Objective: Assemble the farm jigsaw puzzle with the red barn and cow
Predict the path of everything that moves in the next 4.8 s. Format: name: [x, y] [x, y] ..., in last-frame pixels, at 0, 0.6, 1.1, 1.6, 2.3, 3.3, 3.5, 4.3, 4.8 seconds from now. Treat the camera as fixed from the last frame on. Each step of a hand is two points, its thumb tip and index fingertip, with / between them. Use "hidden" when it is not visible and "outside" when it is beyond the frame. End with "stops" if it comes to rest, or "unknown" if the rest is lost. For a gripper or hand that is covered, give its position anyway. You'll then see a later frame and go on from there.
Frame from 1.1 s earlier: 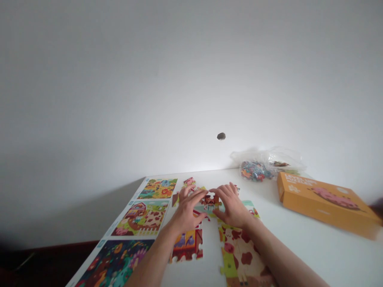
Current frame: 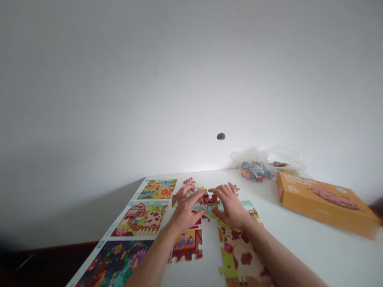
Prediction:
farmer head and barn door puzzle piece: [209, 200] [209, 202] [208, 203] [206, 243] [206, 243] [207, 243] [207, 244] [208, 246] [209, 250]
left hand: [202, 209]/[206, 191] [202, 209]/[203, 187] [202, 211]/[204, 188] [197, 205]/[201, 191] [196, 210]/[205, 195] [196, 215]/[207, 195] [202, 225]/[209, 196] [207, 247]/[211, 201] [206, 245]/[210, 201]
right hand: [215, 210]/[208, 191] [215, 210]/[208, 191] [215, 213]/[208, 193] [217, 256]/[204, 235] [218, 260]/[207, 239] [218, 255]/[204, 240] [221, 234]/[212, 224] [220, 246]/[215, 230] [221, 244]/[213, 227]

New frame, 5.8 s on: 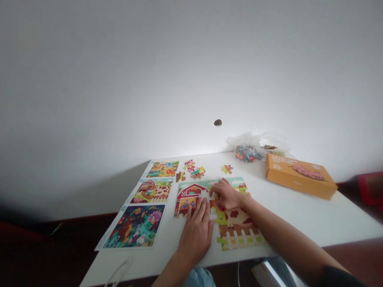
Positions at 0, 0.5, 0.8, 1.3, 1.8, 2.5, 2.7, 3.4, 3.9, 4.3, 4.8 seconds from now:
teal farmer body puzzle piece: [198, 173] [198, 173] [198, 173] [198, 173] [198, 173] [199, 174] [201, 172] [212, 179] stops
left hand: [210, 224]/[211, 205] [205, 224]/[206, 210] [205, 225]/[210, 208] [206, 221]/[212, 212] [188, 189]/[190, 180] [197, 177]/[196, 169] [200, 178]/[199, 167] [206, 183]/[208, 173] stops
right hand: [216, 207]/[212, 199] [214, 213]/[211, 200] [215, 205]/[211, 199] [213, 208]/[210, 198] [214, 205]/[209, 198] [216, 196]/[210, 195] [216, 185]/[213, 180] [219, 180]/[216, 174] [218, 183]/[215, 172] stops

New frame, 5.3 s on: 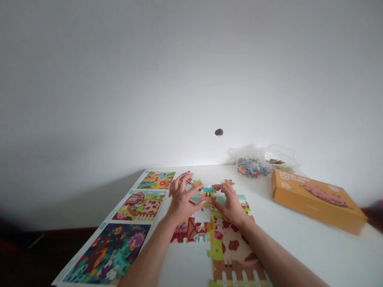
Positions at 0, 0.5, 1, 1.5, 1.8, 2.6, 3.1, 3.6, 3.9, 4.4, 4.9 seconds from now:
teal farmer body puzzle piece: [208, 194] [208, 195] [201, 247] [202, 253] stops
left hand: [200, 198]/[204, 187] [199, 200]/[203, 188] [195, 198]/[199, 210] [196, 211]/[188, 229] [196, 214]/[188, 231] [196, 221]/[188, 236] [199, 213]/[193, 221] [178, 191]/[180, 185] [177, 190]/[174, 187] [180, 191]/[175, 185] [179, 188]/[175, 182]
right hand: [215, 201]/[213, 189] [214, 202]/[213, 191] [211, 269]/[206, 235] [211, 274]/[199, 239] [213, 273]/[198, 241] [211, 262]/[202, 237] [212, 263]/[202, 238] [215, 266]/[198, 223] [218, 260]/[198, 224] [217, 266]/[198, 225] [218, 256]/[200, 223]

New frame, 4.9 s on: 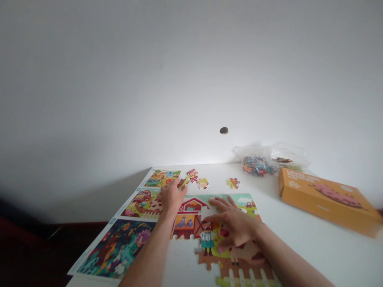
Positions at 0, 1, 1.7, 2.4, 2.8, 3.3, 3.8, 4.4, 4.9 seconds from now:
brown and lime green puzzle piece: [183, 183] [214, 190] [214, 189] [214, 189] [213, 189] [212, 190] [210, 192] [204, 184] [210, 185]
left hand: [184, 186]/[180, 180] [207, 196]/[211, 185] [207, 192]/[209, 186] [206, 192]/[209, 186] [204, 190]/[208, 186] [204, 191]/[208, 188] [202, 190]/[206, 191] [199, 187]/[199, 186] [203, 189]/[203, 184]
right hand: [224, 254]/[205, 221] [221, 192]/[221, 200] [220, 193]/[224, 203] [220, 193]/[224, 204] [220, 193]/[221, 197] [221, 193]/[221, 196] [219, 197]/[218, 199] [227, 188]/[227, 197] [221, 194]/[220, 193]

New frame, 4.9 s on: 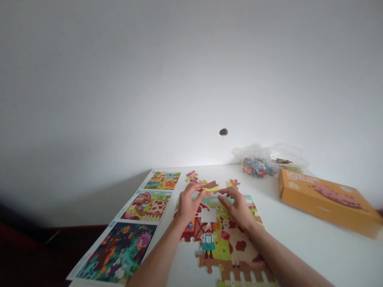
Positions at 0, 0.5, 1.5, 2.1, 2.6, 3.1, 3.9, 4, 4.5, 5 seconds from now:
brown and lime green puzzle piece: [210, 187] [212, 188] [213, 198] [210, 197] [210, 197] [209, 197] [209, 197] [209, 197] [209, 198] [219, 192]
left hand: [203, 190]/[204, 185] [204, 190]/[206, 186] [209, 201]/[213, 187] [208, 196]/[209, 187] [208, 195]/[209, 185] [206, 193]/[207, 185] [204, 188]/[205, 185] [204, 188]/[205, 185] [201, 190]/[204, 188] [194, 194]/[196, 187]
right hand: [222, 196]/[220, 194] [221, 195]/[223, 199] [220, 196]/[221, 205] [218, 201]/[218, 205] [219, 200]/[219, 204] [216, 204]/[217, 208] [215, 204]/[217, 207] [215, 205]/[217, 208] [216, 202]/[218, 208] [222, 196]/[223, 203]

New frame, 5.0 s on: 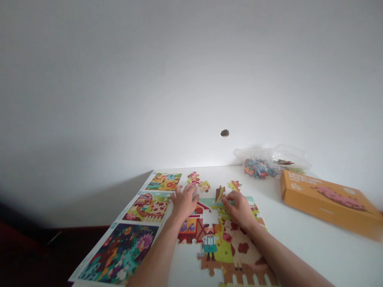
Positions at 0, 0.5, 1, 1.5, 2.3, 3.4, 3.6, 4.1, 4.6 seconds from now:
green and orange puzzle piece: [235, 186] [235, 186] [235, 186] [235, 186] [234, 186] [217, 194] [215, 198] [214, 198] [212, 204]
left hand: [196, 195]/[197, 188] [196, 194]/[197, 186] [196, 194]/[196, 184] [196, 194]/[197, 186] [211, 209]/[216, 202] [208, 193]/[211, 184] [210, 195]/[213, 189] [207, 194]/[211, 191] [207, 197]/[209, 198]
right hand: [223, 198]/[225, 205] [224, 198]/[225, 205] [224, 199]/[225, 205] [224, 199]/[225, 205] [232, 195]/[231, 192] [223, 203]/[222, 198] [222, 206]/[220, 199] [223, 206]/[219, 198] [221, 213]/[217, 202]

